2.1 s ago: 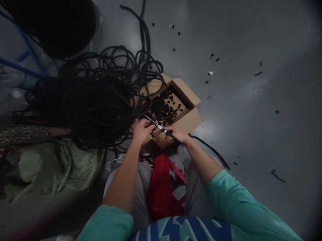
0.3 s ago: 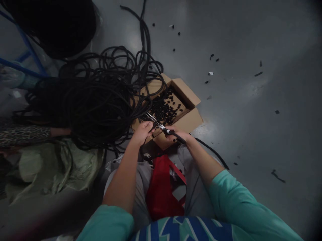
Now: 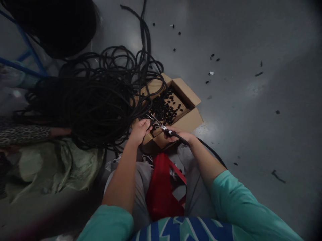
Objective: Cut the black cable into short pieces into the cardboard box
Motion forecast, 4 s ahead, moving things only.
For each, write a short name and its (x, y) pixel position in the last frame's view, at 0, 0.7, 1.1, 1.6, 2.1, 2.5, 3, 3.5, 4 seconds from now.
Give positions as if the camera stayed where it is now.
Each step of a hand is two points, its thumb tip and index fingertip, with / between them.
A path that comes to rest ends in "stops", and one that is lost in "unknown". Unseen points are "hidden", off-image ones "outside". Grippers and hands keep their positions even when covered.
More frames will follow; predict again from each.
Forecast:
black cable length: (151, 125) (146, 132) (149, 132) (150, 132) (151, 129) (152, 130) (152, 127) stops
right hand: (170, 141)/(160, 132) (169, 137)/(162, 129) (168, 139)/(160, 129) (166, 139)/(159, 131) (166, 139)/(159, 133) (164, 140)/(158, 133) (166, 139)/(158, 133) stops

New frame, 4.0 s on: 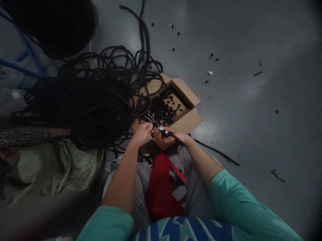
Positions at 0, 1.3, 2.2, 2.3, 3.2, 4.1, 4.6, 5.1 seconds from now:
left hand: (156, 124)/(154, 130) (153, 130)/(154, 129) (154, 128)/(155, 126) (154, 128)/(155, 125) (155, 129)/(156, 127) (151, 127)/(152, 124) stops

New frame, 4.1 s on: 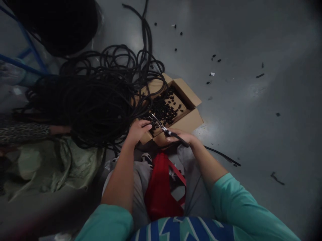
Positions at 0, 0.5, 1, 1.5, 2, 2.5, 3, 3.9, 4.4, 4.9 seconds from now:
left hand: (152, 126)/(153, 124) (152, 125)/(152, 124) (151, 125)/(152, 126) (152, 126)/(153, 128) (152, 125)/(152, 124) (152, 123)/(152, 126) (152, 122)/(151, 125) (160, 130)/(159, 127) stops

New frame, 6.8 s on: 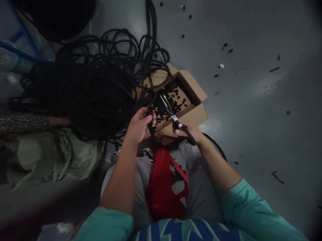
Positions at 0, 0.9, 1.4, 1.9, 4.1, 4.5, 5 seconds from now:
black and white scissors: (176, 120) (166, 127) (162, 122) (160, 118) (166, 124) stops
black cable length: (150, 125) (154, 123) (150, 121) (146, 119) (152, 120) stops
left hand: (153, 116)/(152, 113) (168, 124)/(162, 125) unknown
right hand: (176, 131)/(170, 120) (175, 134)/(163, 134) (162, 131)/(165, 117) (160, 129)/(162, 118) (169, 135)/(162, 129) (168, 138)/(161, 128) (169, 136)/(160, 130)

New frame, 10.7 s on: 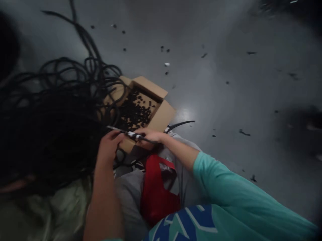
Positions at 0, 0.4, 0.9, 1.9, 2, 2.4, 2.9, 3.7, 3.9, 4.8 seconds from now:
black cable length: (120, 141) (117, 137) (118, 137) (116, 136) (116, 136) (113, 141) (118, 146) (122, 142) stops

